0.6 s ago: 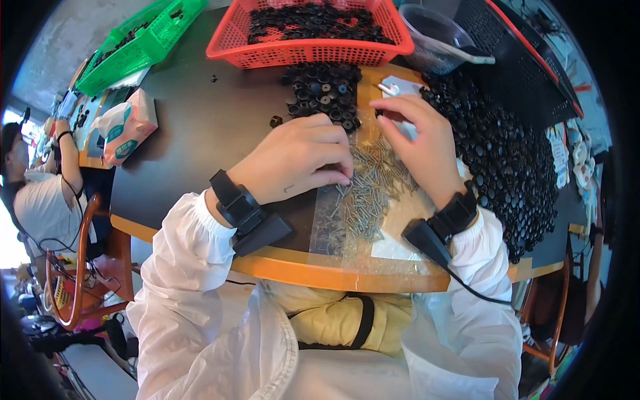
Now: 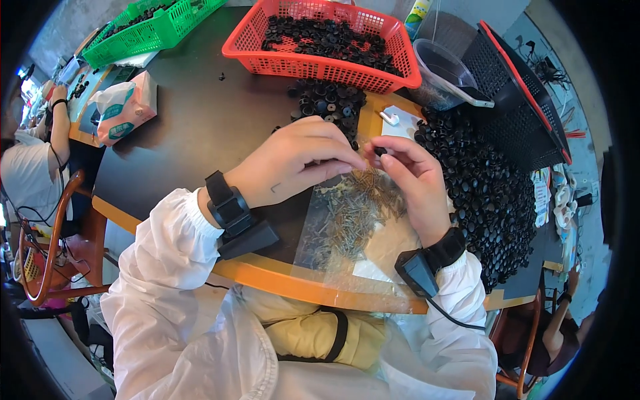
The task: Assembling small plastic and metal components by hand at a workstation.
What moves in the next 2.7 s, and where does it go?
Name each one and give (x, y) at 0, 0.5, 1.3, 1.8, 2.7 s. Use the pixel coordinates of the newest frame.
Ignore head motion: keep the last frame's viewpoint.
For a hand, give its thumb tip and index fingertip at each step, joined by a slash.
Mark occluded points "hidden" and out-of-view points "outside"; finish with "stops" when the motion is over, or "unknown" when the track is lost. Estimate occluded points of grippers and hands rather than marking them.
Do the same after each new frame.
small black plastic cap: (380, 152) (365, 163) (383, 152) (375, 150) (363, 161)
left hand: (341, 173)/(357, 162) (345, 165)/(355, 150) (303, 118)/(324, 90) (315, 112)/(327, 95) (341, 168)/(353, 149)
right hand: (383, 159)/(378, 143) (369, 169)/(362, 151) (388, 160)/(382, 145) (382, 157)/(375, 142) (363, 174)/(369, 155)

